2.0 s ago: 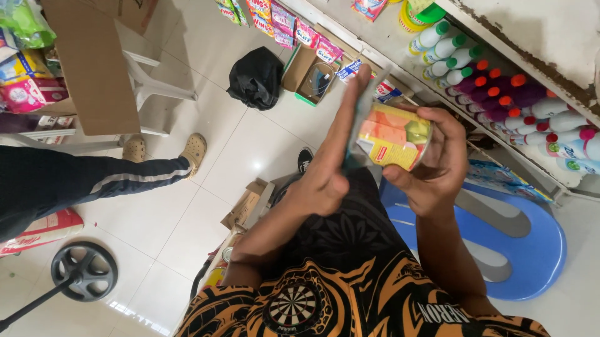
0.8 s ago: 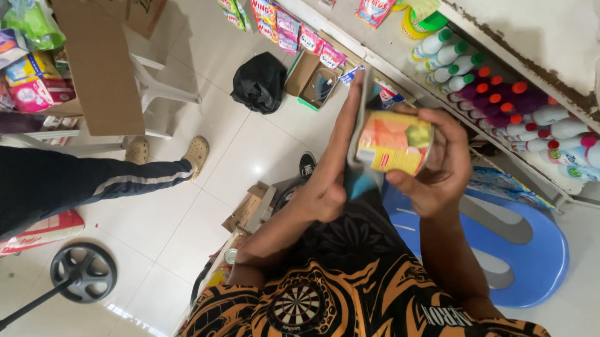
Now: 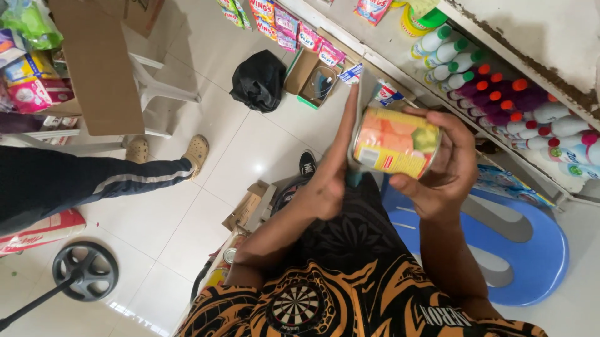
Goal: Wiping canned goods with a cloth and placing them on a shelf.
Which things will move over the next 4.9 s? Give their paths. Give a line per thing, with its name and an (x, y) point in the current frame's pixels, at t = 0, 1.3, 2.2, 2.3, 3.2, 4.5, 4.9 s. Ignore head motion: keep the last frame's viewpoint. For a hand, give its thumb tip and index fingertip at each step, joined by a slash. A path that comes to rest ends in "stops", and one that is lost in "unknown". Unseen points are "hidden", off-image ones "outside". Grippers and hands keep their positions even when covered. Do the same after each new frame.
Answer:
yellow and orange labeled can: (397, 143) (409, 144) (402, 165) (400, 160) (391, 158) (400, 151) (401, 156)
blue and gray striped cloth: (356, 136) (367, 166) (373, 124) (374, 122) (358, 124) (365, 123) (368, 133)
left hand: (331, 196)/(354, 88) (354, 227)/(363, 108) (353, 186)/(360, 96) (349, 195)/(356, 96) (343, 190)/(355, 91) (362, 210)/(361, 101) (363, 204)/(364, 96)
right hand: (387, 182)/(432, 116) (403, 182)/(441, 112) (402, 204)/(434, 136) (401, 192)/(435, 127) (385, 199)/(426, 123) (393, 190)/(438, 119) (391, 197)/(442, 127)

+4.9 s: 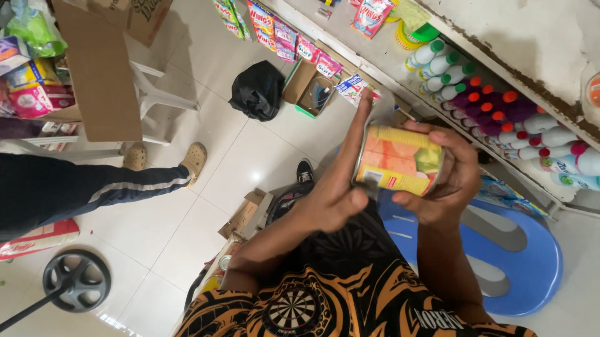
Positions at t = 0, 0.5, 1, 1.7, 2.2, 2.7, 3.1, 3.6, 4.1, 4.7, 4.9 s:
yellow and orange labeled can: (399, 160) (407, 152) (399, 151) (405, 138) (421, 143) (420, 148) (405, 162) (415, 149) (418, 149) (412, 149) (413, 146)
blue and gray striped cloth: (368, 136) (367, 139) (371, 118) (363, 135) (376, 145) (370, 154) (383, 124) (373, 149) stops
left hand: (363, 206)/(364, 101) (371, 226)/(368, 111) (366, 206)/(359, 101) (377, 172)/(367, 108) (358, 158)/(376, 96) (366, 163)/(373, 127) (362, 185)/(373, 109) (362, 181)/(371, 118) (346, 222)/(373, 125) (358, 198)/(372, 119) (359, 189)/(374, 118)
right hand: (390, 200)/(439, 132) (396, 187)/(446, 123) (388, 192)/(436, 124) (395, 171)/(448, 115) (407, 173)/(461, 118) (411, 180)/(452, 118) (389, 194)/(441, 133) (393, 180)/(453, 132) (393, 185)/(455, 133) (389, 179)/(452, 133) (390, 176)/(450, 127)

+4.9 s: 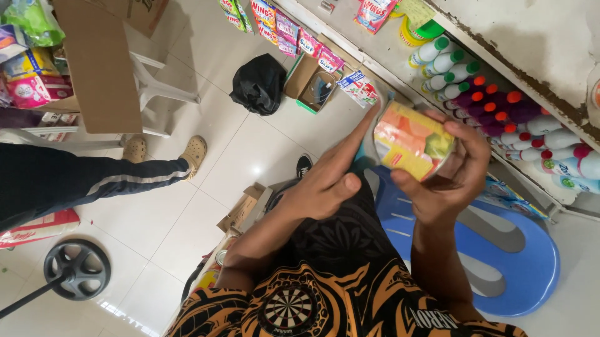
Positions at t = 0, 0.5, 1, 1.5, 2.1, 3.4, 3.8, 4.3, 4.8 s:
yellow and orange labeled can: (413, 141) (413, 145) (411, 138) (415, 139) (431, 137) (421, 155) (397, 165) (397, 158) (407, 151)
blue and gray striped cloth: (369, 143) (371, 137) (366, 139) (367, 144) (384, 136) (381, 128) (376, 128) (382, 144) (383, 142)
left hand: (358, 185)/(374, 111) (355, 173)/(373, 114) (355, 175)/(368, 112) (358, 181)/(371, 118) (377, 170)/(386, 119) (391, 175)/(388, 102) (362, 159)/(371, 100) (384, 157)/(390, 118) (379, 168)/(383, 120)
right hand: (390, 172)/(452, 123) (392, 175)/(453, 133) (390, 165)/(446, 123) (396, 167)/(452, 124) (416, 163)/(461, 118) (409, 192)/(460, 133) (381, 197)/(419, 144) (383, 185)/(437, 123) (388, 179)/(423, 119)

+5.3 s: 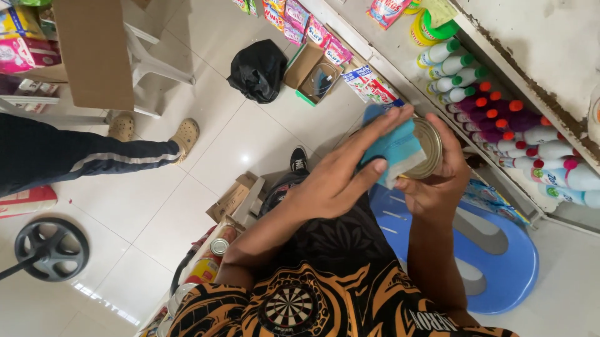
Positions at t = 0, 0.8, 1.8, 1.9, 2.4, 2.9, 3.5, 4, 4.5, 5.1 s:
yellow and orange labeled can: (417, 148) (398, 139) (414, 154) (417, 152) (411, 168) (407, 186) (402, 191) (406, 190) (405, 158) (384, 138)
blue and gray striped cloth: (394, 150) (372, 138) (404, 140) (406, 139) (404, 154) (403, 172) (392, 174) (393, 176) (377, 152) (350, 115)
left hand: (384, 163)/(396, 110) (381, 174)/(383, 98) (415, 182)/(408, 108) (418, 182)/(409, 107) (425, 206)/(423, 117) (411, 203)/(416, 135) (405, 214)/(416, 140) (400, 218)/(415, 146) (398, 196)/(400, 122) (334, 143)/(355, 102)
right hand: (394, 183)/(433, 118) (397, 169)/(412, 122) (436, 140)/(416, 124) (443, 135)/(421, 125) (435, 143)/(399, 135) (384, 205)/(391, 120) (405, 194)/(399, 161) (408, 200)/(399, 174) (426, 157)/(404, 144) (412, 143)/(403, 120)

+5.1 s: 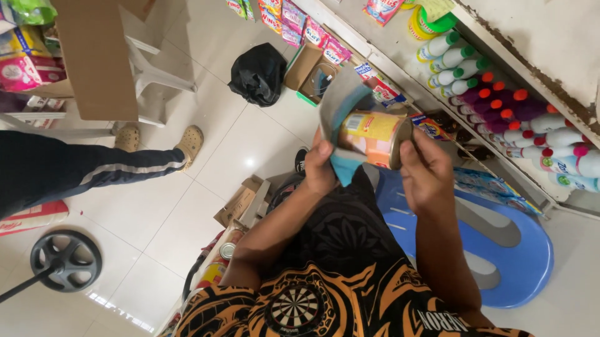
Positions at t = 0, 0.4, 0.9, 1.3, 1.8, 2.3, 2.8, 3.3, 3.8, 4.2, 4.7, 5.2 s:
yellow and orange labeled can: (375, 139) (378, 136) (386, 134) (384, 137) (375, 139) (364, 151) (371, 148) (399, 133) (398, 139) (406, 133) (415, 125) (449, 130)
blue and gray striped cloth: (341, 117) (346, 120) (356, 121) (353, 121) (352, 106) (338, 107) (339, 110) (353, 127) (387, 129) (395, 138) (380, 142) (362, 118)
left hand: (326, 146)/(345, 104) (336, 141)/(348, 97) (350, 132)/(359, 96) (331, 117)/(361, 108) (328, 123)/(361, 118) (311, 122)/(348, 122) (313, 125)/(356, 124) (365, 129)/(368, 127) (409, 171)/(385, 119) (412, 171)/(401, 98) (363, 122)/(392, 92) (359, 95)/(381, 84)
right hand: (403, 142)/(393, 120) (371, 164)/(408, 115) (373, 162)/(413, 111) (372, 169)/(413, 114) (363, 171)/(404, 112) (355, 191)/(392, 118) (361, 189)/(399, 114) (376, 158)/(432, 107) (390, 150)/(400, 113) (382, 156)/(391, 133) (427, 145)/(430, 103) (498, 126)/(426, 96)

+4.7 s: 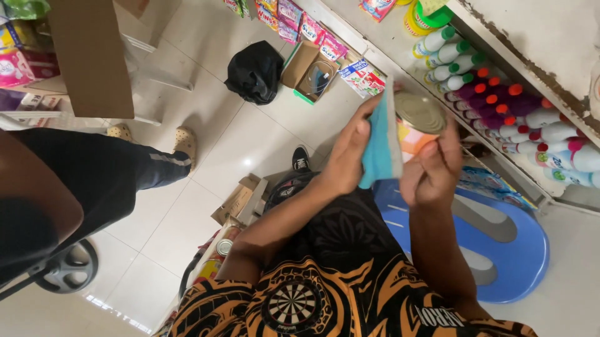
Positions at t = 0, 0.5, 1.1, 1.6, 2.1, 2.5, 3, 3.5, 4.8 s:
yellow and orange labeled can: (417, 123) (468, 124) outside outside outside outside outside outside outside
blue and gray striped cloth: (382, 140) (363, 115) (396, 130) (411, 140) (427, 136) (418, 145) (408, 158) (415, 162) (389, 135)
left hand: (364, 121)/(394, 89) (359, 91)/(383, 79) (380, 94)/(421, 100) (414, 112)/(441, 126) (432, 107)/(457, 128) (426, 117)/(446, 130) (414, 132)/(433, 147) (421, 138)/(441, 156) (386, 113)/(416, 119)
right hand: (430, 143)/(433, 100) (504, 123)/(429, 93) outside outside outside outside outside outside outside

